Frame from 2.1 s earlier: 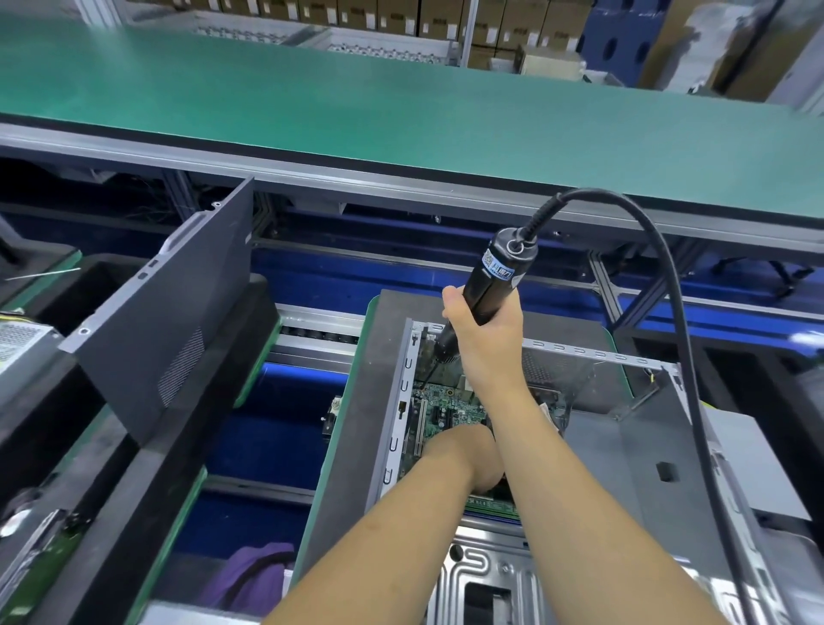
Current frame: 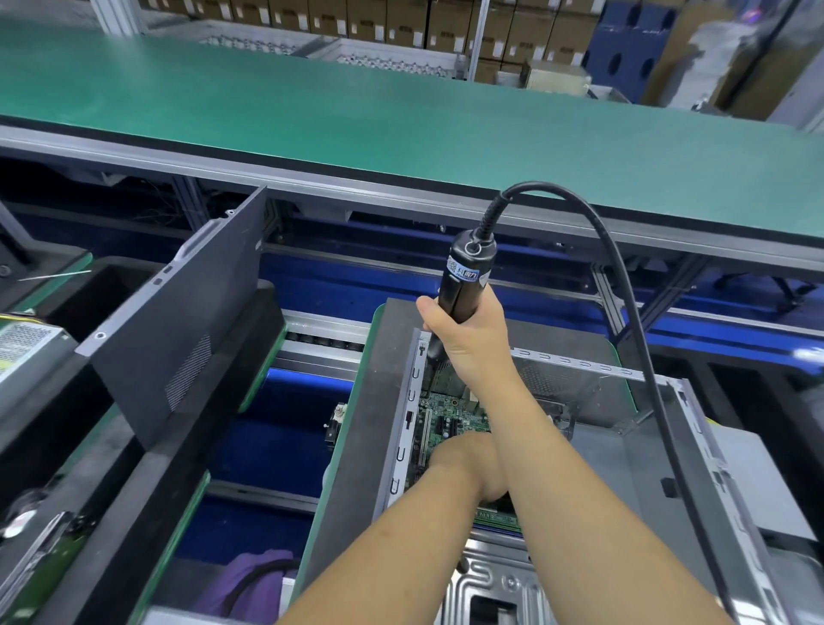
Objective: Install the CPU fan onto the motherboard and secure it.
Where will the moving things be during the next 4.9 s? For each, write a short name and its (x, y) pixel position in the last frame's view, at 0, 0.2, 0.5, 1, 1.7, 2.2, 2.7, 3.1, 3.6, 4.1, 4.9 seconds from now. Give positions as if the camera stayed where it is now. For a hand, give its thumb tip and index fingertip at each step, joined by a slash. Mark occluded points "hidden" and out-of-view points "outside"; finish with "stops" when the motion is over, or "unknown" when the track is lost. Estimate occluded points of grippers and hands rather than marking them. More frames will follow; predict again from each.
black corded electric screwdriver: (458, 294) (459, 293) (468, 296) (488, 292) (744, 336) (802, 392) outside outside outside outside outside
right hand: (414, 299)/(437, 301) (416, 295)/(438, 299) (427, 296)/(448, 299) (442, 294)/(461, 305) (752, 281)/(739, 305) (821, 331)/(784, 344) outside outside outside outside outside

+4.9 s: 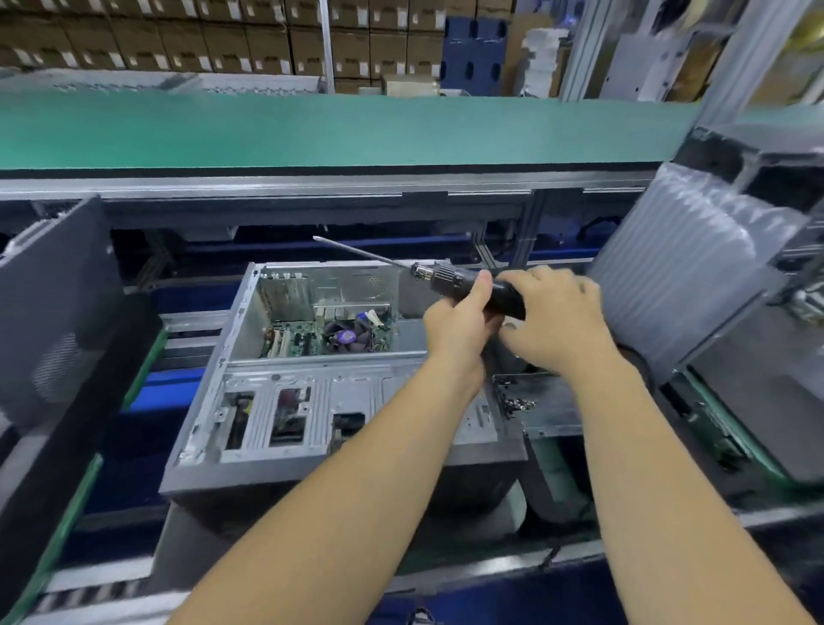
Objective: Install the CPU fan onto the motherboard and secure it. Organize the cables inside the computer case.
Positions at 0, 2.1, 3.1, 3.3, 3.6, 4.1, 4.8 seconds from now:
black corded electric screwdriver: (492, 294) outside outside stops
long orange-handled screwdriver: hidden outside outside outside outside outside (194, 403)
left hand: (491, 280)/(491, 288) outside outside outside outside outside (252, 370)/(235, 385)
right hand: (504, 323)/(499, 283) outside outside outside outside outside (247, 369)/(234, 380)

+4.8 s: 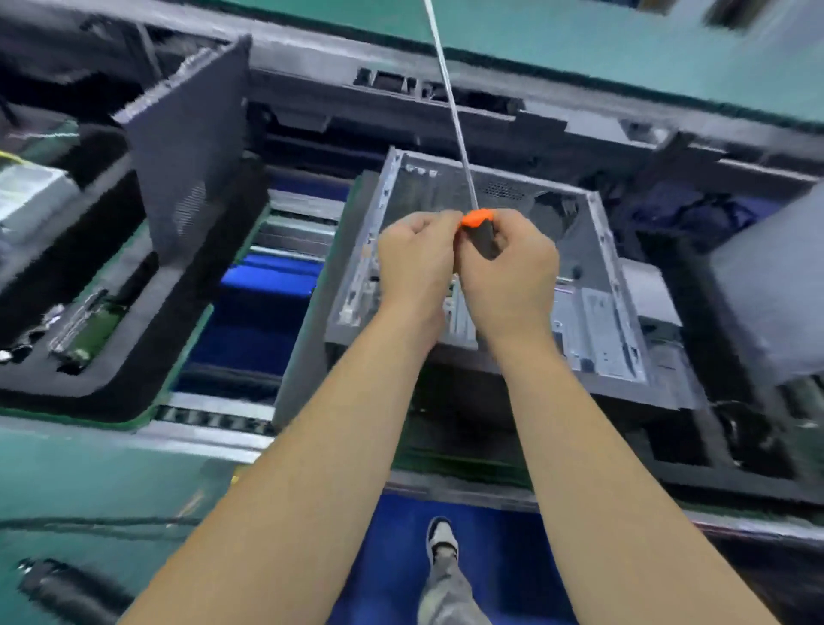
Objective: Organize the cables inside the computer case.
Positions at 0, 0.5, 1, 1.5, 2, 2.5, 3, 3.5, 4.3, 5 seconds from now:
long orange-handled screwdriver: (482, 233) (620, 168) (584, 160) (599, 172) (576, 163) (592, 187) (587, 165) (547, 137) (612, 195) (601, 196)
open metal computer case with motherboard: (487, 283) (501, 272) (488, 288) (468, 271) (448, 253) (452, 248) (450, 253) (445, 259) (460, 263) (503, 256)
left hand: (458, 235)/(455, 242) (541, 207)/(526, 239) (553, 255)/(526, 278) (525, 248)/(493, 265) (458, 227)/(425, 184) (444, 234)/(459, 175) (430, 211)/(421, 160) (430, 211)/(436, 164) (474, 221)/(501, 176) (500, 217)/(507, 186)
right hand: (461, 231)/(458, 236) (576, 187)/(596, 199) (556, 174)/(561, 184) (579, 191)/(592, 199) (552, 183)/(570, 192) (573, 204)/(580, 216) (568, 179)/(577, 189) (529, 157)/(538, 166) (591, 217)/(605, 225) (569, 213)/(578, 219)

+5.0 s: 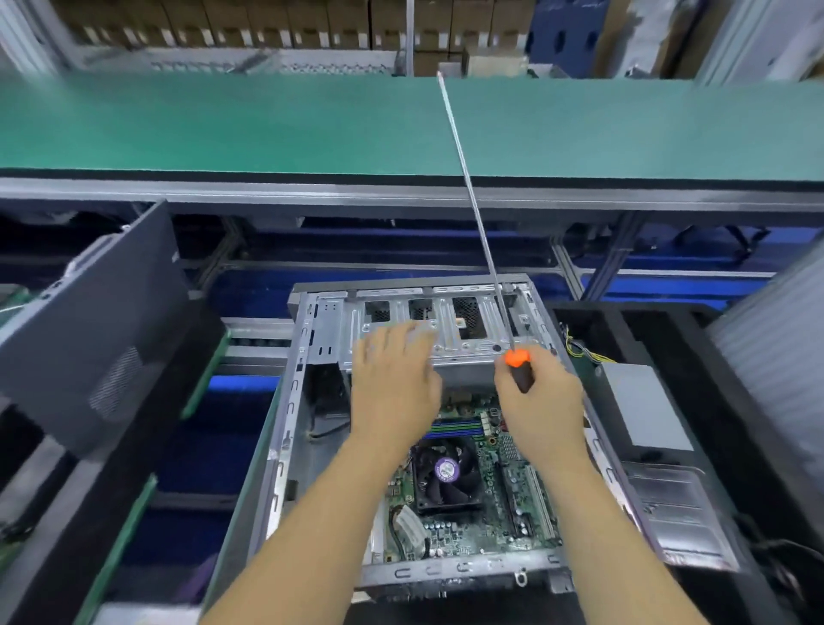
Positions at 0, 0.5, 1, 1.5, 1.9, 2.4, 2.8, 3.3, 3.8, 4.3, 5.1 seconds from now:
long orange-handled screwdriver: (520, 370) (551, 385) (545, 386) (477, 406) (476, 409) (475, 416) (494, 380) (635, 331) (630, 273) (555, 220) (404, 225)
open metal computer case with motherboard: (431, 425) (443, 412) (447, 419) stops
left hand: (424, 372)/(428, 332) (375, 344)/(349, 329) (328, 392)/(333, 342) (439, 409)/(447, 387) (445, 414)/(456, 408) (437, 410)/(444, 405) (401, 389)/(405, 391) (395, 394)/(403, 392) (383, 402)/(391, 405) (384, 402)/(391, 405) (396, 404)/(399, 410)
right hand: (501, 364)/(508, 380) (543, 398)/(551, 403) (543, 391)/(548, 398) (454, 400)/(448, 407) (454, 404)/(459, 429) (449, 410)/(444, 422) (486, 400)/(492, 352) (674, 322)/(690, 306) (661, 253)/(705, 220) (563, 193)/(603, 123) (385, 204)/(399, 122)

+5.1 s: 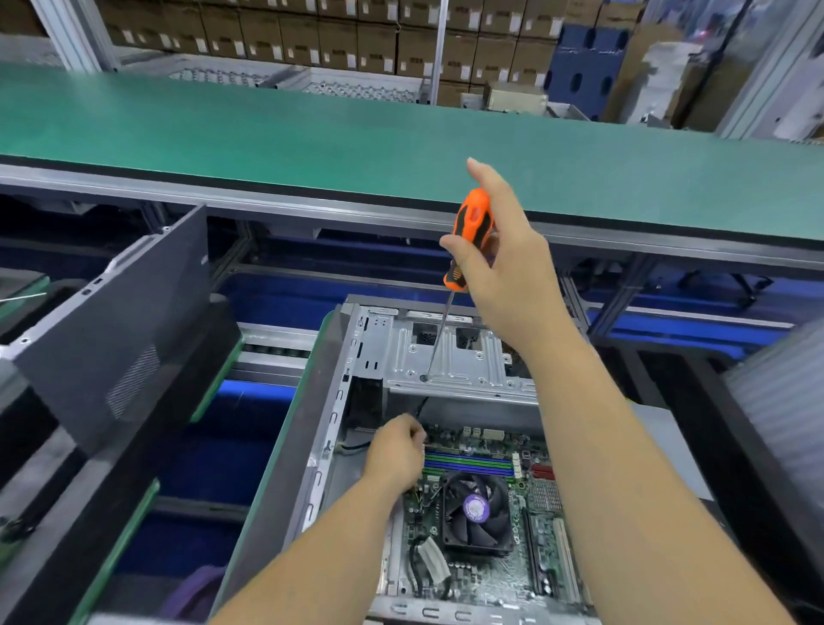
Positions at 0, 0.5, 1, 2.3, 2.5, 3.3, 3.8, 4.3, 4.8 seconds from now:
long orange-handled screwdriver: (462, 260) (443, 256) (459, 279) (460, 277) (463, 277) (462, 275) (461, 274) (460, 274) (450, 281)
left hand: (418, 431)/(421, 436) (406, 446)/(418, 444) (396, 425)/(400, 427) (405, 430)/(407, 428) (406, 430)/(408, 429) (403, 427)/(407, 426) stops
right hand: (447, 239)/(470, 165) (428, 238)/(449, 159) (443, 263)/(463, 203) (451, 252)/(468, 207) (453, 253)/(469, 208) (448, 249)/(469, 207) (446, 249)/(466, 207) (444, 249)/(465, 207) (435, 261)/(452, 216)

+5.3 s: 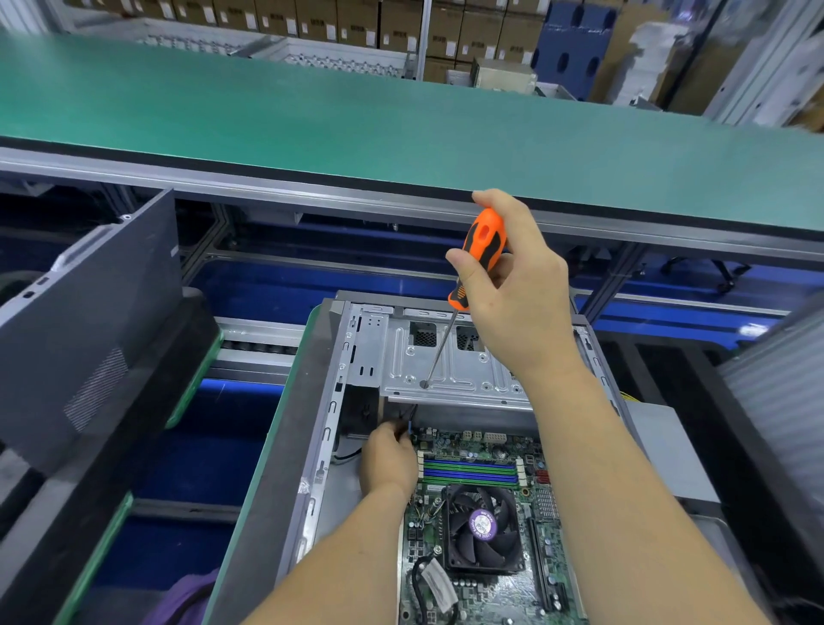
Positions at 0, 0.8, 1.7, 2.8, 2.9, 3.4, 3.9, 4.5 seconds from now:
left hand: (400, 431)/(406, 427) (402, 434)/(408, 427) (397, 436)/(407, 443) (398, 435)/(400, 454) (397, 437)/(402, 454) (399, 436)/(405, 452) (396, 442)/(397, 456) (398, 436)/(406, 447)
right hand: (452, 250)/(473, 199) (452, 246)/(473, 197) (446, 254)/(466, 201) (437, 261)/(457, 207) (436, 260)/(455, 208) (437, 262)/(453, 211) (441, 263)/(458, 215) (441, 265)/(459, 217)

